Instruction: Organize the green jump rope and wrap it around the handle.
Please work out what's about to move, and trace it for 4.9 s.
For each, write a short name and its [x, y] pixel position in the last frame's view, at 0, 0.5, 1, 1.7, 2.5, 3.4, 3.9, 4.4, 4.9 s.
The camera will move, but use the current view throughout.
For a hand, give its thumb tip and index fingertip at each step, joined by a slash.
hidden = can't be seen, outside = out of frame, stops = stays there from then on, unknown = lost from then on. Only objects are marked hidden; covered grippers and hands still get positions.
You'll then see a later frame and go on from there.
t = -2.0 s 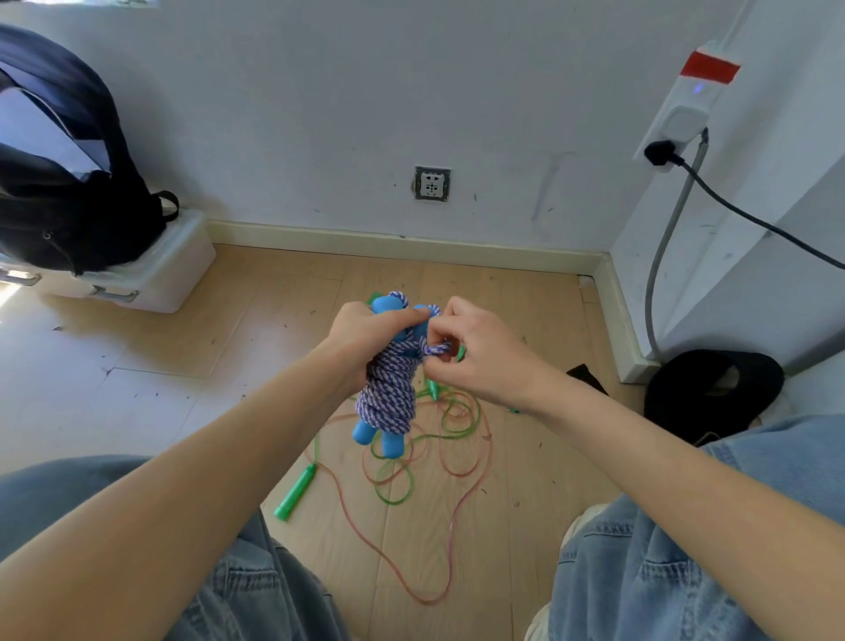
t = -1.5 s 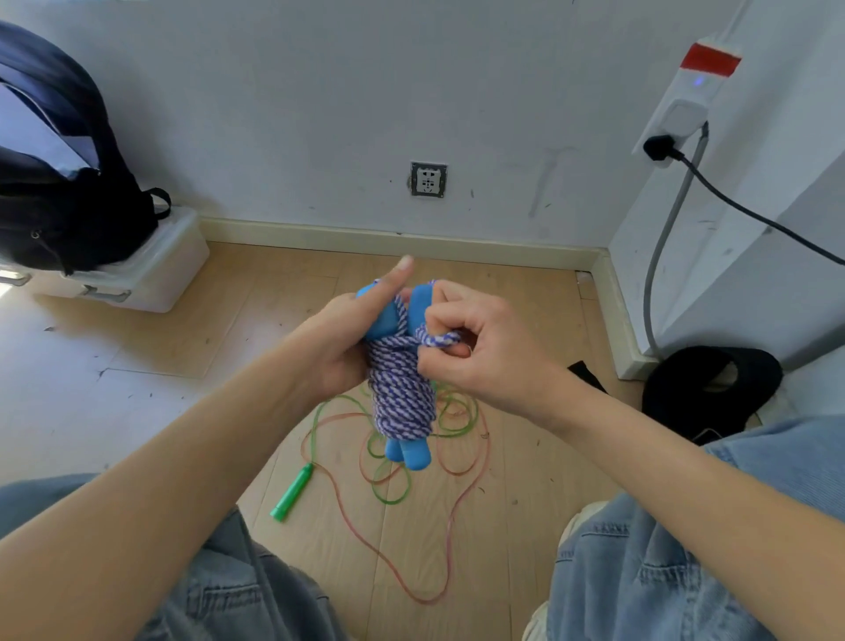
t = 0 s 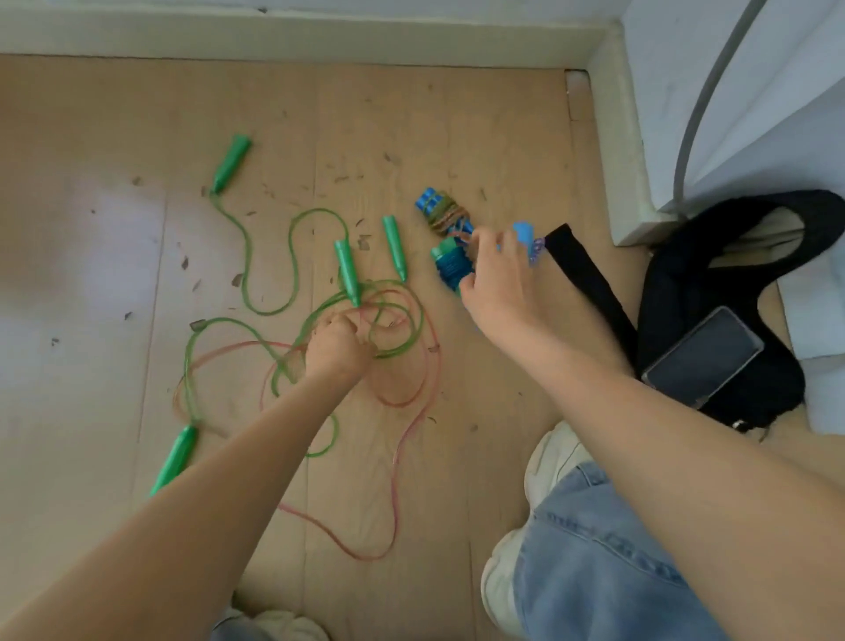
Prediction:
purple jump rope with blue handles: [526, 244] [575, 315] stops
green jump rope: [330, 315] [314, 339] [214, 359] hidden hidden hidden outside hidden hidden
red jump rope with green handles: [396, 403] [396, 403] [285, 417] hidden hidden hidden hidden hidden hidden
left hand: [367, 340]/[348, 328] [297, 386]/[293, 365] [188, 326]/[239, 299] unknown
right hand: [471, 272]/[478, 241] [393, 360]/[380, 340] [228, 381]/[245, 356] unknown

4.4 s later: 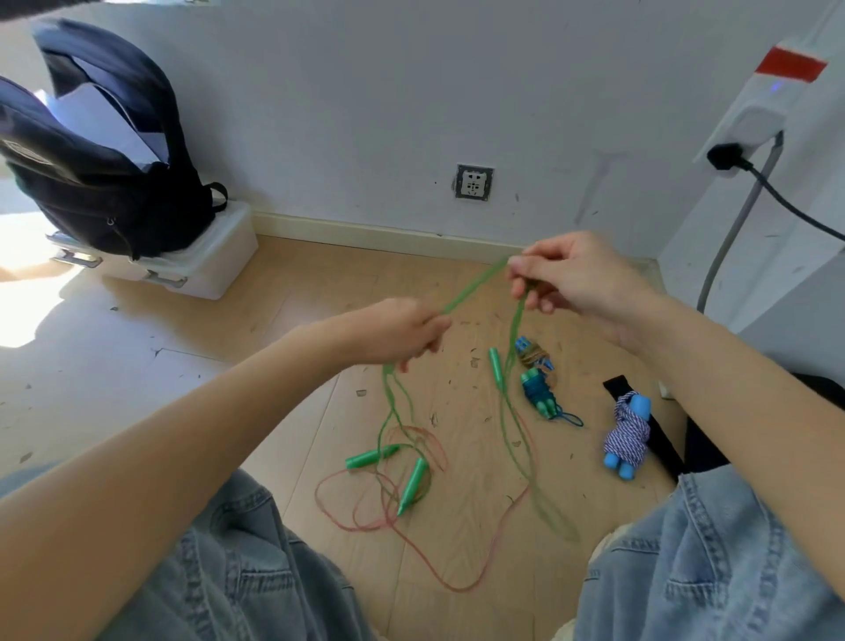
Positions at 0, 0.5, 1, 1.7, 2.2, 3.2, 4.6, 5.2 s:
green jump rope: [469, 293] [467, 278] [452, 286] [427, 339] [442, 359] [442, 330] [517, 337] [408, 259]
left hand: [453, 317]/[435, 352] [469, 284]/[455, 319] [480, 273]/[466, 302] [425, 341]/[405, 370] [468, 342]/[467, 365] [445, 355]/[453, 350] [489, 388]/[532, 394] [411, 283]/[413, 258]
right hand: [511, 262]/[507, 277] [490, 269]/[488, 286] [470, 289]/[467, 305] [544, 239]/[530, 253] [498, 294]/[496, 312] [496, 313]/[497, 325] [485, 300]/[498, 315] [471, 312]/[476, 340]

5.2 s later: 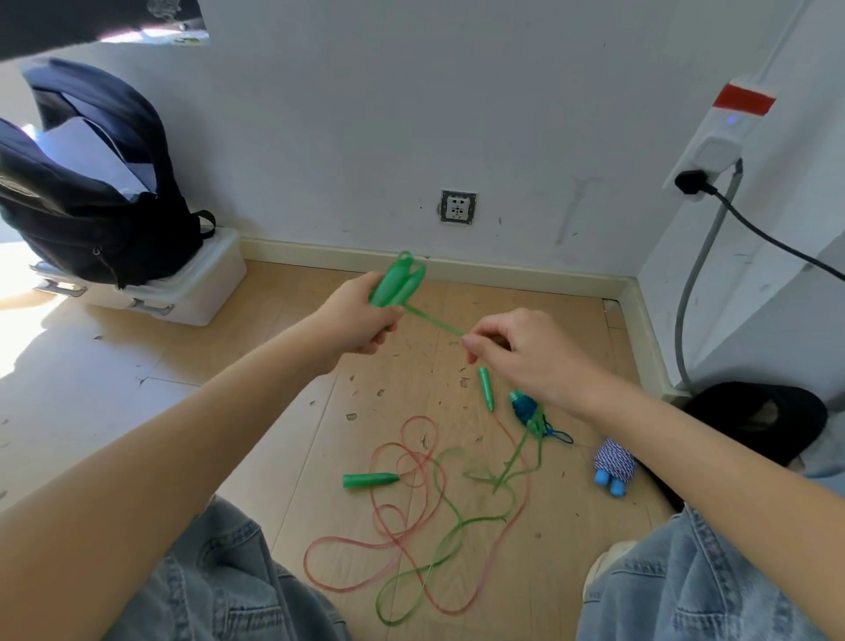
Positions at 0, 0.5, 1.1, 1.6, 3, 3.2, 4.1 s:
green jump rope: [393, 287] [512, 328] [397, 293] [508, 363] [424, 402] [439, 386] [440, 279]
left hand: [397, 309]/[399, 284] [502, 365]/[493, 338] [396, 314]/[392, 309] [499, 395]/[503, 384] [403, 389]/[403, 395] [424, 383]/[418, 392] [438, 275]/[452, 295]
right hand: [455, 337]/[461, 365] [505, 290]/[508, 308] [466, 325]/[507, 359] [501, 305]/[532, 338] [470, 350]/[444, 318] [448, 407]/[430, 385] [484, 310]/[478, 326]

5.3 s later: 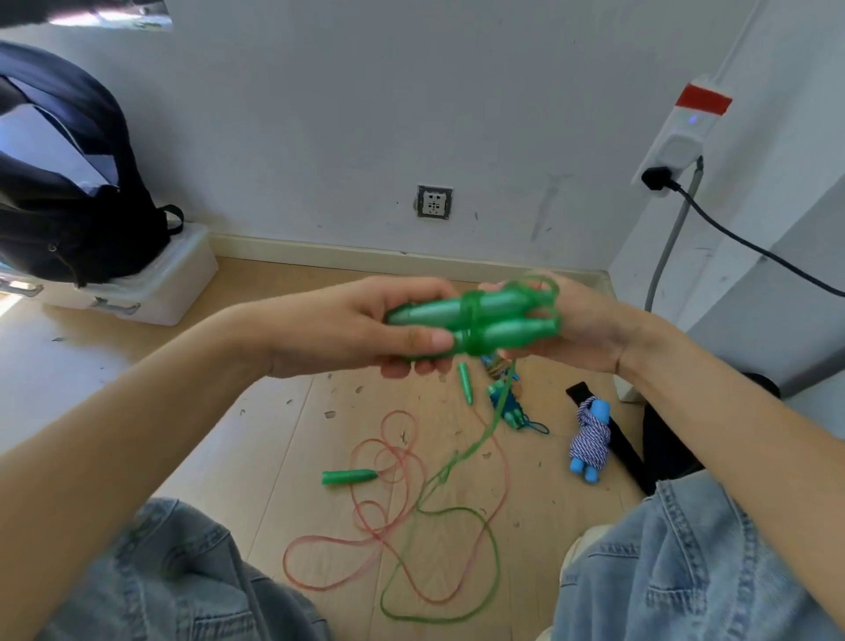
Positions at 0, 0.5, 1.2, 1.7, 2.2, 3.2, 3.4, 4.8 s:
green jump rope: [473, 324] [359, 228] [370, 290] [470, 328] [436, 260] [441, 301] [413, 287] [401, 263]
left hand: [455, 350]/[468, 350] [359, 246]/[368, 238] [351, 290]/[340, 281] [445, 346]/[449, 342] [428, 283]/[434, 274] [428, 324]/[444, 319] [404, 303]/[408, 300] [394, 281]/[404, 276]
right hand: [472, 301]/[494, 327] [452, 325]/[461, 383] [440, 315]/[467, 344] [472, 343]/[496, 365] [455, 327]/[427, 335] [467, 365]/[504, 389] [441, 362]/[490, 397] [443, 325]/[466, 362]

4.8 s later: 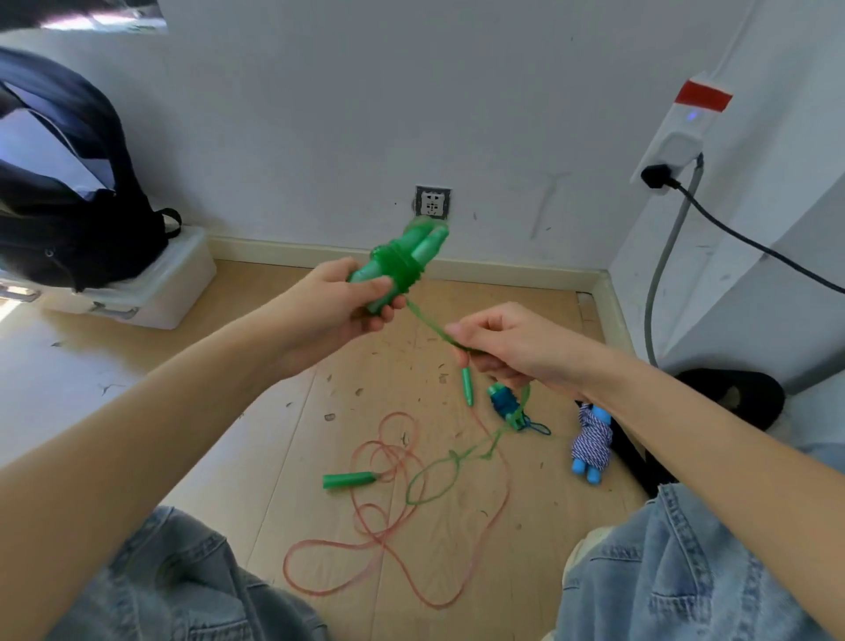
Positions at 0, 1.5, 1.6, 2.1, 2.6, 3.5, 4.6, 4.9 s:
green jump rope: [396, 266] [468, 375] [471, 355] [414, 324] [424, 264] [414, 276] [443, 307] [400, 300]
left hand: [390, 284]/[400, 278] [446, 389]/[443, 386] [447, 373]/[447, 374] [402, 331]/[414, 331] [404, 269]/[426, 267] [398, 293]/[401, 286] [475, 311]/[480, 277] [421, 281]/[432, 288]
right hand: [440, 328]/[463, 366] [464, 288]/[501, 329] [467, 274]/[503, 317] [480, 245]/[515, 289] [456, 282]/[489, 331] [446, 311]/[480, 333] [473, 277]/[470, 306] [449, 304]/[443, 299]

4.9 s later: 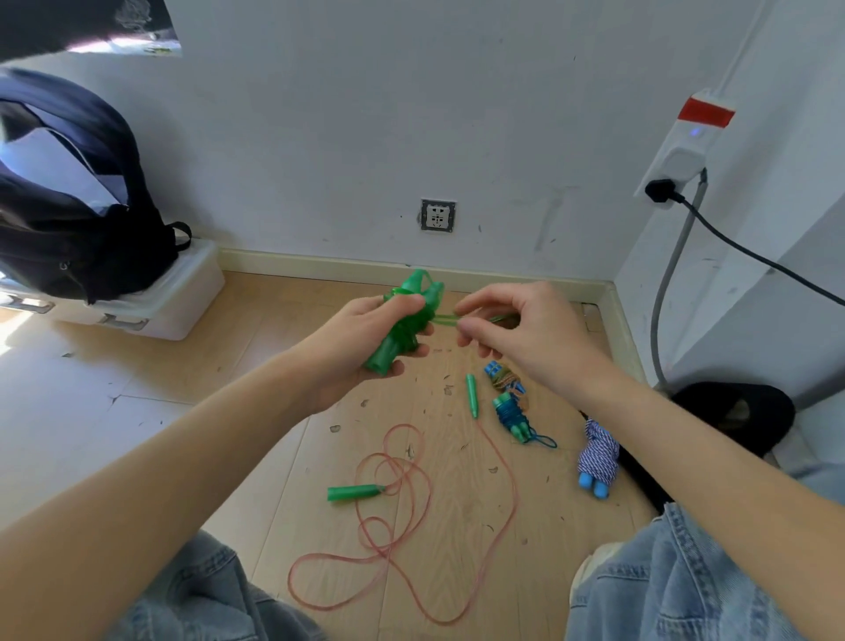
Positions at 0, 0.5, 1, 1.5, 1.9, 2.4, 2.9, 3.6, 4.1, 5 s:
green jump rope: [407, 317] [403, 334] [408, 360] [422, 364] [419, 354] [424, 365] [432, 375] [444, 366] [428, 362] [447, 398]
left hand: [427, 299]/[438, 306] [423, 319]/[423, 320] [420, 340]/[415, 340] [440, 339]/[431, 340] [433, 332]/[425, 331] [443, 362]/[431, 355] [453, 389]/[450, 369] [452, 383]/[443, 358] [449, 326]/[447, 343] [433, 391]/[416, 388]
right hand: [455, 321]/[449, 316] [467, 317]/[466, 309] [458, 333]/[464, 326] [447, 321]/[442, 315] [460, 327]/[451, 315] [444, 345]/[437, 341] [448, 372]/[441, 366] [474, 326]/[481, 329] [459, 309]/[472, 330] [482, 380]/[484, 387]

